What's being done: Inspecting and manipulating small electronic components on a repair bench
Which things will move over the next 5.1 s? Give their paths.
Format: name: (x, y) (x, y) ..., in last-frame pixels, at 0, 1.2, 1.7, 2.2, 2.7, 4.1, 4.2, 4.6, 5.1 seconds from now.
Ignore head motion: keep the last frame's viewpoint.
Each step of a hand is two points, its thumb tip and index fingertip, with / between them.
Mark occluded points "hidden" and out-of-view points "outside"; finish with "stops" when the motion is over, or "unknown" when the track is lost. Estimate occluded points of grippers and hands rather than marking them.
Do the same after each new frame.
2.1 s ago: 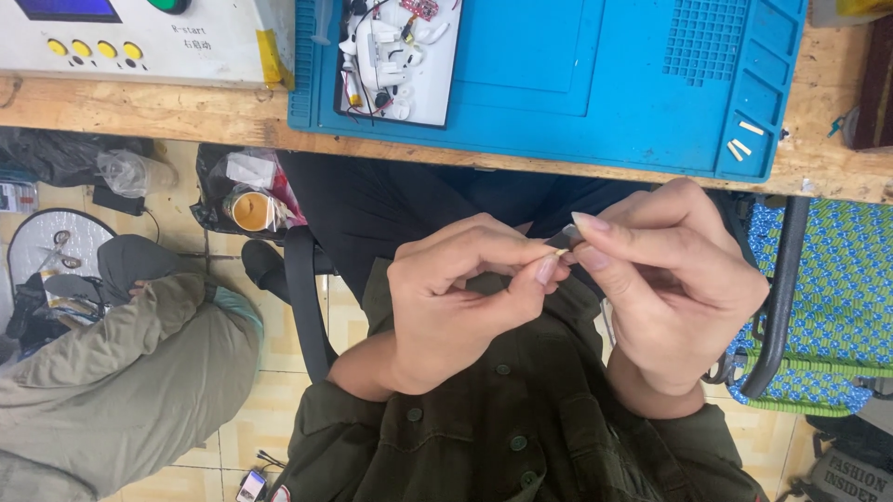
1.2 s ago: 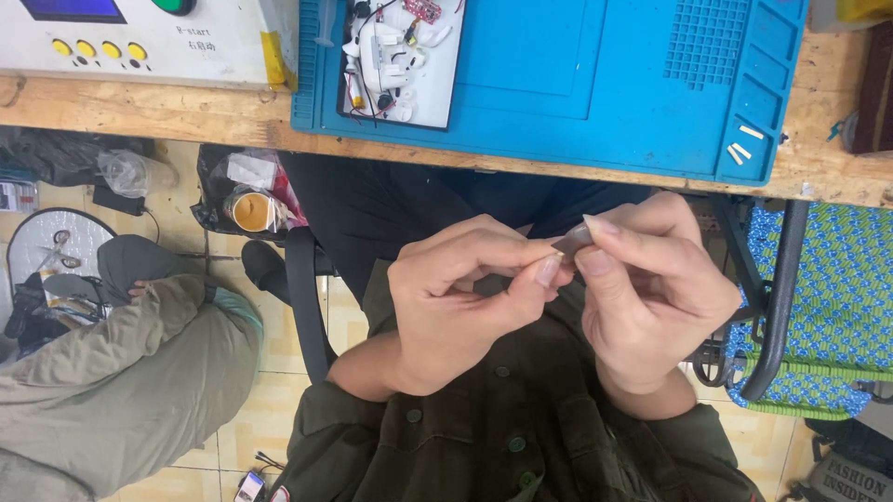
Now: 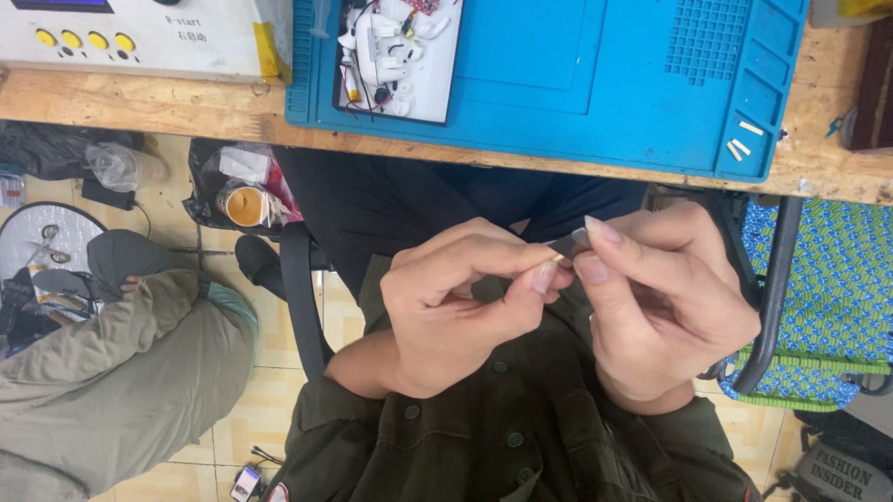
small wooden stick: (555, 259) (544, 268) (548, 255) (549, 259) (523, 250) (568, 301) (566, 302) (554, 292) (525, 249)
small metal blade: (572, 243) (556, 256) (679, 206) (573, 224) (647, 219) (547, 317) (544, 318) (543, 306) (615, 222)
left hand: (556, 273)/(550, 252) (546, 284)/(550, 262) (535, 264)/(540, 248) (548, 289)/(547, 252) (522, 265)/(521, 241) (537, 332)/(549, 291) (536, 334)/(545, 295) (525, 321)/(534, 289) (517, 252)/(516, 239)
right hand: (582, 247)/(603, 225) (564, 257)/(585, 242) (688, 227)/(657, 225) (567, 250)/(569, 251) (633, 223)/(654, 216) (556, 313)/(563, 293) (556, 318)/(562, 297) (554, 305)/(561, 294) (620, 227)/(635, 220)

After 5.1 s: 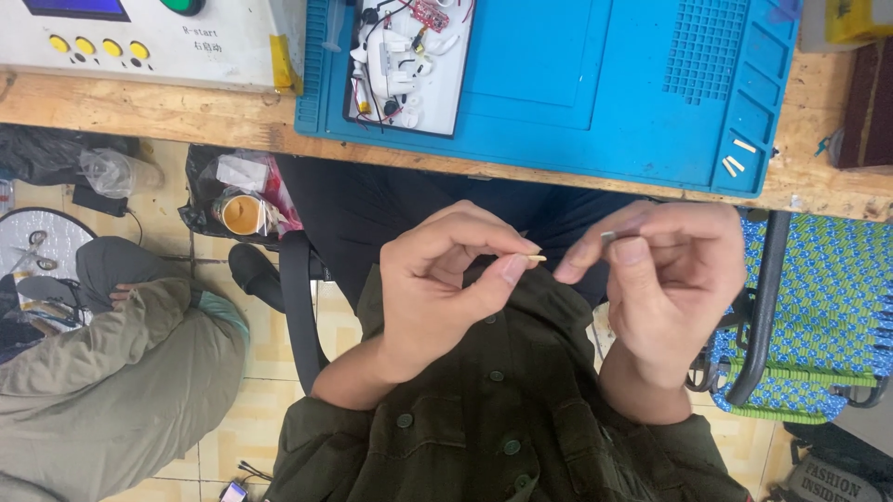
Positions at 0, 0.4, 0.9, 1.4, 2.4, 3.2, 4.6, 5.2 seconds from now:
small wooden stick: (534, 258) (584, 289) (595, 294) (595, 299) (598, 304) (589, 301) (575, 271) (569, 267)
small metal blade: (621, 233) (642, 280) (631, 293) (634, 302) (637, 303) (626, 301) (598, 263) (589, 257)
left hand: (526, 260)/(526, 248) (583, 291)/(576, 278) (587, 301)/(581, 283) (587, 307)/(580, 287) (591, 310)/(584, 294) (587, 310)/(578, 293) (575, 283)/(562, 266) (566, 278)/(557, 260)
right hand: (627, 238)/(640, 231) (640, 278)/(650, 256) (633, 301)/(667, 295) (641, 310)/(676, 304) (641, 310)/(680, 308) (627, 308)/(666, 306) (602, 265)/(643, 273) (596, 261)/(631, 270)

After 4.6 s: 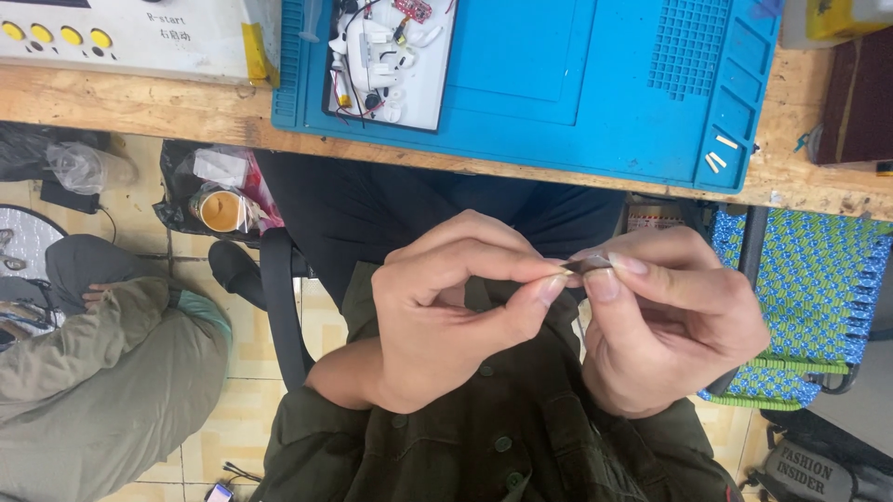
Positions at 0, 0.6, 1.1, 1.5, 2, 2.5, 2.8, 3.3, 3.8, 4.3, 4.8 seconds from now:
small wooden stick: (565, 272) (559, 267) (568, 275) (562, 275) (557, 262) (514, 202) (542, 210) (587, 224) (598, 238) (597, 254) (606, 268)
small metal blade: (587, 262) (579, 256) (601, 260) (594, 265) (583, 249) (622, 208) (607, 217) (611, 211) (619, 223) (612, 240) (624, 255)
left hand: (564, 283)/(552, 267) (555, 279)/(546, 260) (558, 291)/(559, 265) (553, 284)/(554, 269) (553, 272)/(547, 254) (512, 215)/(525, 185) (529, 205)/(526, 198) (573, 235)/(581, 219) (588, 259)/(590, 239) (585, 263)/(585, 245) (601, 274)/(591, 263)
right hand: (591, 265)/(632, 272) (585, 261)/(621, 269) (607, 263)/(639, 267) (603, 270)/(637, 270) (594, 255)/(625, 255) (629, 205)/(626, 182) (611, 223)/(604, 215) (617, 213)/(625, 205) (621, 220)/(634, 212) (615, 234)/(632, 222) (627, 257)/(658, 241)

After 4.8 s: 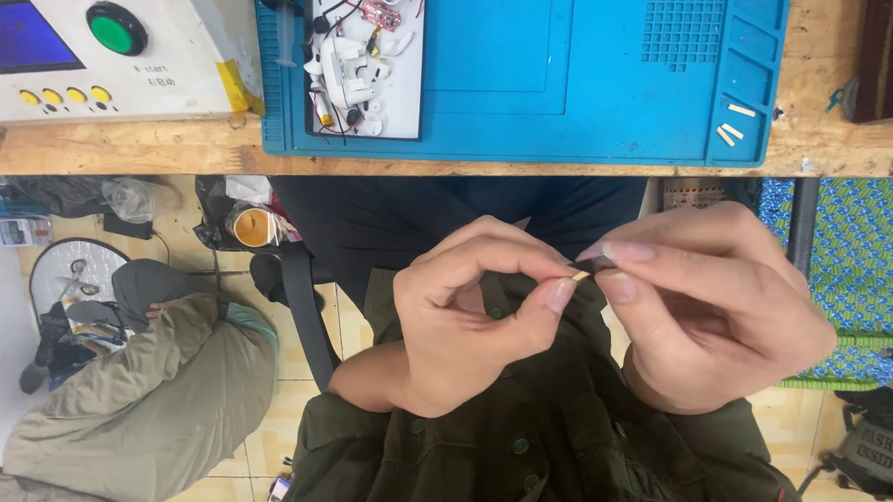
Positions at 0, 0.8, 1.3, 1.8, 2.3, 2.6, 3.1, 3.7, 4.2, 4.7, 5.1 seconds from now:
small wooden stick: (578, 276) (570, 280) (563, 275) (558, 268) (555, 264) (552, 260) (562, 260) (558, 259) (546, 249) (539, 243) (537, 244)
small metal blade: (597, 261) (588, 265) (578, 258) (569, 252) (564, 247) (562, 245) (573, 242) (569, 241) (556, 232) (544, 228) (540, 231)
left hand: (573, 283)/(560, 272) (567, 289)/(552, 276) (560, 283)/(549, 269) (555, 274)/(541, 264) (553, 270)/(538, 262) (548, 265)/(536, 261) (556, 268)/(543, 257) (555, 270)/(543, 254) (542, 257)/(535, 247) (535, 251)/(527, 241) (533, 252)/(523, 239)
right hand: (601, 263)/(630, 244) (592, 253)/(631, 263) (585, 265)/(612, 249) (581, 259)/(604, 238) (580, 252)/(597, 237) (574, 250)/(596, 234) (585, 249)/(606, 236) (583, 245)/(603, 235) (567, 238)/(590, 226) (557, 227)/(574, 216) (551, 231)/(570, 222)

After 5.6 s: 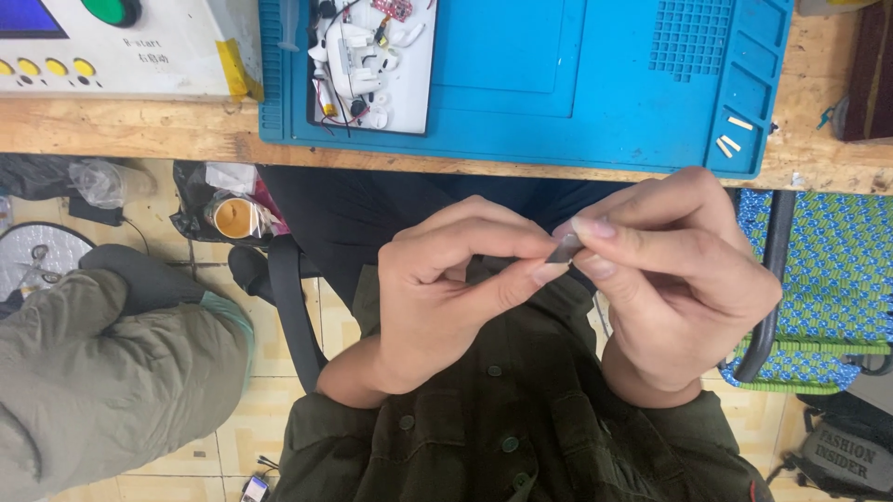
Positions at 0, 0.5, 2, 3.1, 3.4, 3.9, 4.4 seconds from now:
small wooden stick: (560, 262) (564, 280) (547, 331) (543, 317) (543, 316) (543, 327) (544, 324)
small metal blade: (565, 248) (568, 263) (548, 310) (541, 300) (540, 301) (543, 312) (548, 307)
left hand: (553, 269)/(548, 250) (559, 289)/(554, 264) (532, 329)/(548, 288) (534, 319)/(527, 298) (535, 317)/(524, 297) (530, 329)/(524, 309) (538, 328)/(524, 309)
right hand: (584, 244)/(595, 225) (588, 264)/(598, 247) (570, 314)/(575, 290) (560, 305)/(571, 289) (559, 301)/(570, 291) (561, 311)/(574, 299) (567, 310)/(582, 294)

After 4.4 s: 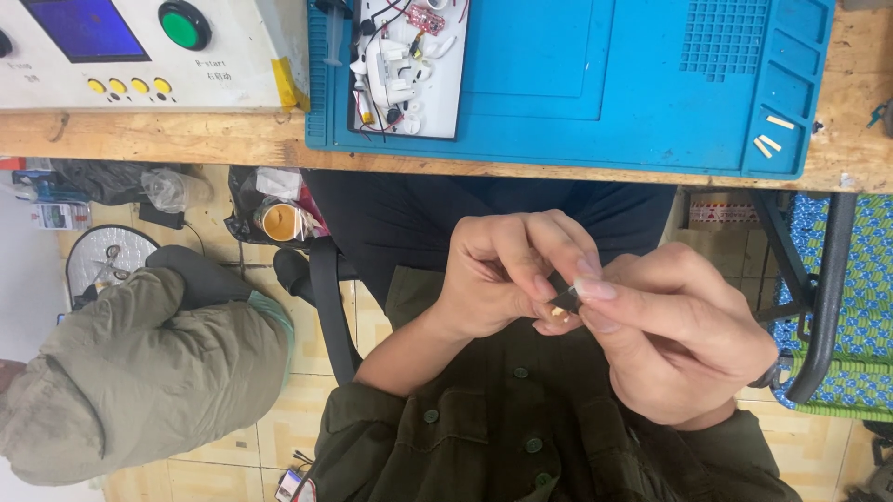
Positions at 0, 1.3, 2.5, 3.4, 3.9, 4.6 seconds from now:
left hand: (553, 316)/(540, 298) (558, 304)/(543, 285) (558, 307)/(546, 291) (556, 300)/(541, 279) (560, 305)/(546, 285) (558, 305)/(545, 288)
right hand: (584, 302)/(598, 286) (576, 291)/(591, 271) (575, 291)/(593, 279) (571, 285)/(586, 270) (582, 292)/(590, 279) (580, 291)/(591, 277)

